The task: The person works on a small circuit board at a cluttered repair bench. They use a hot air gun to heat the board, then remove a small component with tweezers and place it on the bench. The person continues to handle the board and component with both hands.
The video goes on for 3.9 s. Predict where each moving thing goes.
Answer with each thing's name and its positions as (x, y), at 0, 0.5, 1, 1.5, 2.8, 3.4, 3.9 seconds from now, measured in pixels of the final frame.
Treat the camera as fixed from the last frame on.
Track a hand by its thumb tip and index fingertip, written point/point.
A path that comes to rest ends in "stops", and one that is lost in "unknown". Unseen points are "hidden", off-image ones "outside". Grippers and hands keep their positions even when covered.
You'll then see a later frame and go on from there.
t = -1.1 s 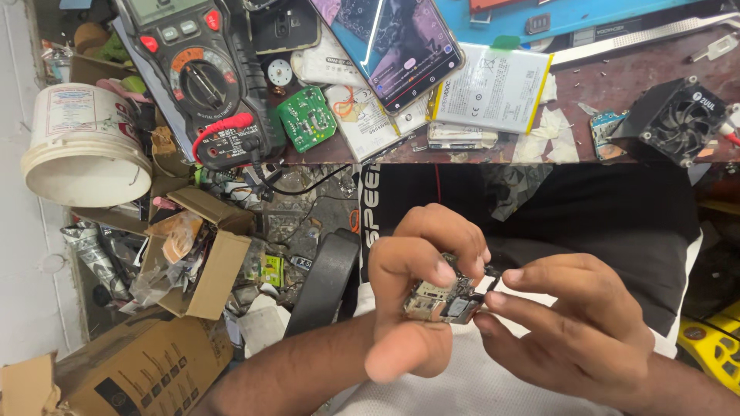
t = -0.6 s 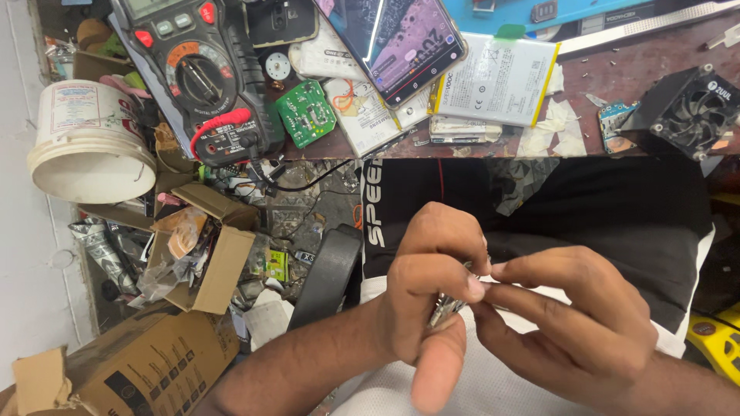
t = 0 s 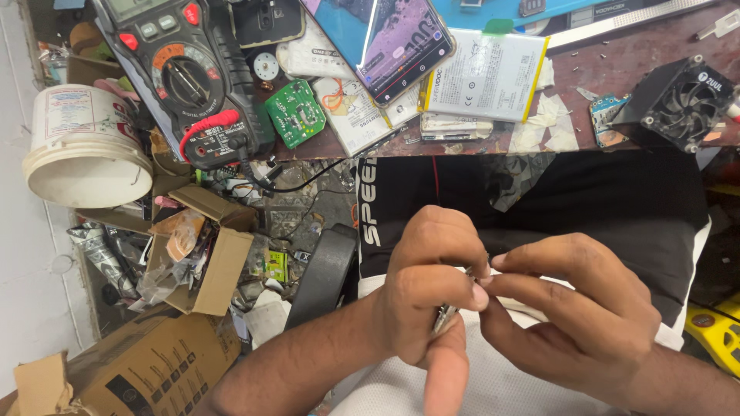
small phone circuit board: (453, 304) (461, 306) (464, 305) (448, 294) (465, 287) (428, 261) (407, 249)
small thin metal piece: hidden hidden hidden (484, 302) (488, 325) (487, 305) hidden
left hand: (461, 394)/(472, 289) (467, 395)/(481, 280) (463, 392)/(476, 275) (431, 397)/(446, 272) (396, 288)/(462, 250) (334, 293)/(408, 236) (305, 290)/(385, 227)
right hand: (485, 290)/(491, 277) (469, 286)/(494, 270) (467, 280)/(493, 276) (480, 302)/(506, 290) (472, 317)/(498, 314) (487, 316)/(507, 303) (451, 251)/(456, 238)

